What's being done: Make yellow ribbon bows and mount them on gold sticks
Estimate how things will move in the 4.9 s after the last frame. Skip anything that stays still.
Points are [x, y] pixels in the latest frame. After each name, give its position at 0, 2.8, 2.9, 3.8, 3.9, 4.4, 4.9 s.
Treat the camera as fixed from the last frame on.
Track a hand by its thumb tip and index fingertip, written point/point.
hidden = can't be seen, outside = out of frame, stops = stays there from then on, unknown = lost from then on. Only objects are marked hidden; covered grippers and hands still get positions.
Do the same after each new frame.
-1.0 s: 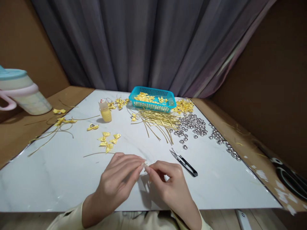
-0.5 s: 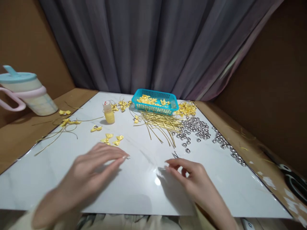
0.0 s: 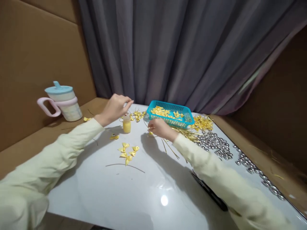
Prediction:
thin sewing needle: hidden hidden [144, 124] [158, 157] [159, 158] [153, 150] [153, 149]
left hand: [133, 102]/[132, 105] [142, 115]/[142, 119] [143, 122]/[143, 126] [157, 154]/[150, 168] [157, 153]/[150, 165] [154, 149]/[150, 157] [154, 148]/[149, 157]

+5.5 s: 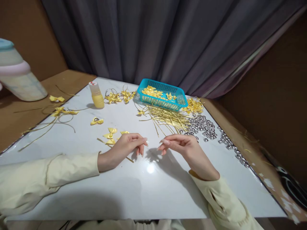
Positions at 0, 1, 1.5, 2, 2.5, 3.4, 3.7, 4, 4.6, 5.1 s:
right hand: [163, 141]/[161, 146] [159, 142]/[158, 149] [159, 143]/[158, 149] stops

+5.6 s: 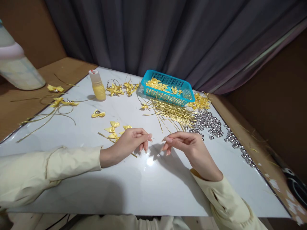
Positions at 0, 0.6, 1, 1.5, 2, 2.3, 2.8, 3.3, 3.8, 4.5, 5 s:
thin sewing needle: [153, 137] [153, 138] [153, 138] [153, 138] [153, 138] [154, 138] hidden hidden hidden hidden [182, 141]
left hand: [154, 136]/[150, 144] [154, 137]/[149, 143] [154, 136]/[149, 143] [154, 137]/[149, 143] [155, 136]/[150, 143] [155, 137]/[150, 144] [172, 163]/[170, 172] [182, 151]/[177, 159] [205, 137]/[198, 148] [191, 152]/[185, 163] [176, 140]/[177, 145]
right hand: [165, 138]/[165, 145] [166, 137]/[166, 142] [167, 136]/[166, 141] [166, 136]/[165, 141] [166, 137]/[164, 142] [165, 137]/[163, 143] [166, 132]/[163, 133] [184, 120]/[181, 121] [191, 121]/[185, 119] [194, 126]/[193, 132] [192, 149]/[187, 152]

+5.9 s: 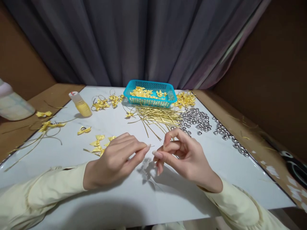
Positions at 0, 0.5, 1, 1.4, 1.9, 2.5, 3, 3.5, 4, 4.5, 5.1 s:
thin sewing needle: [152, 146] [154, 150] [153, 151] [153, 151] [153, 151] [154, 151] stops
left hand: [146, 149]/[147, 154] [145, 153]/[149, 158] stops
right hand: [155, 153]/[167, 149] [160, 156]/[165, 161] [162, 155]/[164, 161] [162, 155]/[164, 159] [162, 156]/[163, 159] [163, 156]/[163, 159] stops

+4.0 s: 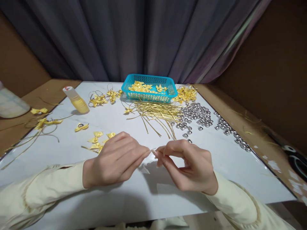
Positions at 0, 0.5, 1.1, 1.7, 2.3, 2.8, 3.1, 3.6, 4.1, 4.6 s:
thin sewing needle: [153, 149] [153, 150] [153, 150] [152, 150] [152, 150] [153, 150] [152, 150] [145, 138] stops
left hand: [144, 152]/[149, 155] [144, 152]/[148, 154] [144, 153]/[148, 153] [144, 152]/[149, 154] [144, 153]/[148, 153] [144, 153]/[149, 153] [144, 154]/[148, 153] [144, 137]/[142, 142] [142, 137]/[141, 139] [142, 139]/[142, 141]
right hand: [164, 153]/[164, 158] [164, 154]/[164, 158] [164, 154]/[164, 158] [165, 154]/[164, 158] [165, 154]/[163, 159] [165, 154]/[163, 157] [164, 154]/[163, 158] [158, 136]/[164, 129] [153, 137]/[157, 134] [152, 137]/[157, 134]

